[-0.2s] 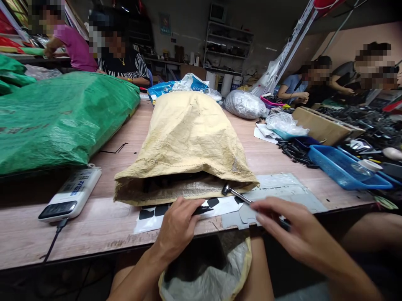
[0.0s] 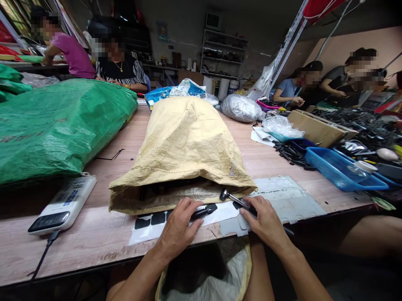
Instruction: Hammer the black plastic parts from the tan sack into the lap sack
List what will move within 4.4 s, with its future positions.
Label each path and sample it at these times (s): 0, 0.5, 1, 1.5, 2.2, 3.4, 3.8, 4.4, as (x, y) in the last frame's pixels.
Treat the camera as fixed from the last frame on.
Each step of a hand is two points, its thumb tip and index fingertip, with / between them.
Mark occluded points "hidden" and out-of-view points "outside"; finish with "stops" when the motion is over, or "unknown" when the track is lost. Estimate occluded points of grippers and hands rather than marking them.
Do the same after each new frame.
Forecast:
small hammer with black grip: (246, 206) (242, 214) (225, 230) (233, 222) (242, 203) stops
black plastic part: (202, 212) (201, 213) (200, 213) (200, 213) (229, 284) hidden hidden hidden
black plastic part: hidden hidden hidden hidden hidden hidden (182, 213) (196, 210)
left hand: (200, 217)/(206, 204) (202, 217)/(205, 210) (201, 216)/(206, 210) (200, 216)/(203, 211) (222, 283)/(224, 273) (149, 187)/(144, 188) (184, 215)/(186, 206) (198, 212)/(200, 207)
right hand: (244, 206)/(243, 198) (242, 220)/(236, 206) (231, 238)/(221, 217) (234, 226)/(229, 207) (239, 201)/(235, 194) stops

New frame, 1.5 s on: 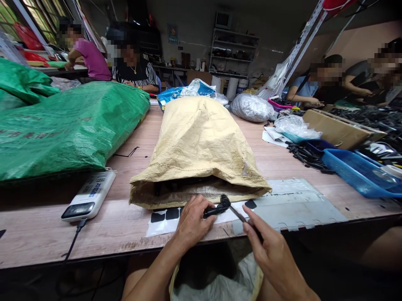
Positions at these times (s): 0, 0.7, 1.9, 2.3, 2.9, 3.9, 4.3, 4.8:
small hammer with black grip: (246, 222) (254, 204) (255, 204) (253, 202) (253, 202) (253, 203) (253, 202) (259, 203)
black plastic part: (212, 212) (243, 284) hidden hidden hidden hidden hidden hidden
black plastic part: hidden hidden hidden (196, 210) (208, 208) (209, 213) stops
left hand: (212, 215)/(215, 210) (236, 283)/(237, 273) (164, 184)/(159, 184) (198, 213)/(199, 204) (210, 211)/(212, 206) (210, 215)/(212, 211) stops
right hand: (247, 227)/(242, 208) (251, 203)/(247, 195) (252, 202)/(247, 194) (251, 202)/(246, 194) (252, 202)/(246, 194) (253, 203)/(249, 193) (254, 204)/(249, 194) (391, 124)/outside

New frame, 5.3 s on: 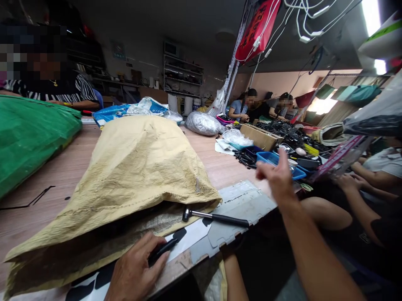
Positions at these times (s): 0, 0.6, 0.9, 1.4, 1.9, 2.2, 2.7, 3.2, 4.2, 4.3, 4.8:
small hammer with black grip: (214, 217) (214, 217) (213, 218) (213, 218) (211, 226) (211, 227) (211, 229) (210, 230) (209, 247) (206, 250) (196, 258)
right hand: (258, 160)/(280, 148) (218, 213)/(216, 209) (209, 224)/(208, 218) (208, 217)/(205, 216) (211, 224)/(206, 223) (211, 226)/(206, 225) (211, 227)/(205, 228) (211, 229)/(205, 230) (206, 247)/(200, 231) (204, 250)/(197, 235) (201, 259)/(190, 241)

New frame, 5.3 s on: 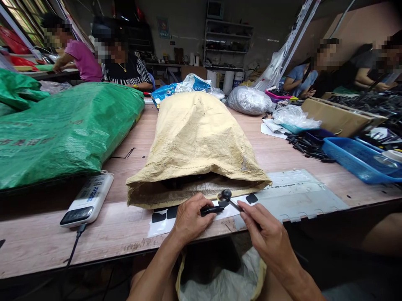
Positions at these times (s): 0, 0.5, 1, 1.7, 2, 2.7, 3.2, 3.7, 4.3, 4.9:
small hammer with black grip: (246, 214) (256, 199) (256, 199) (255, 200) (256, 200) (256, 200) (256, 200) (258, 203) (246, 217) (258, 196)
black plastic part: (211, 210) (212, 212) (243, 272) hidden hidden hidden hidden hidden hidden hidden
black plastic part: hidden hidden hidden hidden hidden hidden (218, 207) (216, 206) (215, 205) (216, 199)
left hand: (212, 215)/(214, 209) (213, 217)/(214, 210) (241, 275)/(240, 269) (224, 253)/(228, 256) (170, 186)/(172, 183) (166, 190)/(171, 182) (221, 212)/(224, 202) (219, 210)/(220, 207) (220, 208)/(219, 206) (218, 200)/(218, 205)
right hand: (245, 215)/(238, 201) (250, 197)/(246, 191) (250, 197)/(247, 191) (250, 197)/(246, 192) (250, 197)/(247, 191) (250, 197)/(247, 192) (250, 197)/(247, 192) (254, 202)/(248, 193) (250, 220)/(239, 203) (254, 194)/(249, 186)

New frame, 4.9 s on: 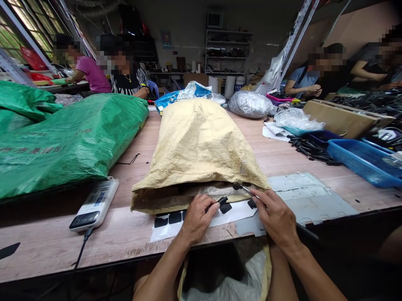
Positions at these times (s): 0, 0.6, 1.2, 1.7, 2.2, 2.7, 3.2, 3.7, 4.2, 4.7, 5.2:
small hammer with black grip: (260, 201) (258, 201) (258, 202) (259, 202) (259, 203) (259, 201) (251, 223) (243, 225) (258, 206) (262, 205) (261, 203)
black plastic part: (217, 204) (218, 204) (235, 254) hidden hidden hidden hidden hidden hidden hidden hidden
left hand: (219, 205)/(219, 210) (219, 204)/(218, 212) (235, 263)/(236, 254) (231, 287)/(232, 274) (200, 183)/(197, 180) (217, 215)/(216, 210) stops
right hand: (256, 199)/(251, 191) (253, 199)/(249, 191) (254, 199)/(250, 192) (253, 199)/(250, 192) (253, 199)/(250, 192) (253, 198)/(249, 192) (251, 225)/(241, 209) (246, 228)/(234, 212) (253, 204)/(245, 197) (261, 192)/(256, 185) (252, 193)/(256, 202)

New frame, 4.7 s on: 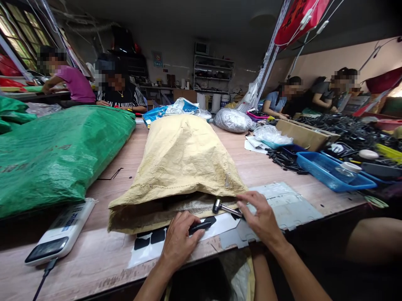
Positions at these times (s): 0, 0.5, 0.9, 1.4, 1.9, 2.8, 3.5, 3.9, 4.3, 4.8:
small hammer with black grip: (242, 216) (242, 214) (240, 215) (239, 215) (238, 215) (239, 215) (234, 235) (226, 241) (237, 220) (240, 219)
black plastic part: (200, 227) (200, 226) (199, 225) (215, 298) hidden hidden hidden hidden hidden hidden
left hand: (201, 230)/(201, 226) (201, 229)/(200, 226) (202, 225)/(202, 224) outside/(217, 295) (199, 242)/(201, 243) (201, 234)/(199, 227) (200, 231)/(201, 226) (200, 231)/(202, 226) (198, 233)/(198, 227) (196, 233)/(198, 227)
right hand: (241, 203)/(236, 197) (234, 205)/(238, 213) (229, 210)/(232, 212) (229, 210)/(232, 211) (229, 210)/(232, 212) (231, 212)/(231, 210) (229, 234)/(221, 219) (222, 240)/(212, 222) (229, 217)/(224, 208) (232, 214)/(228, 207)

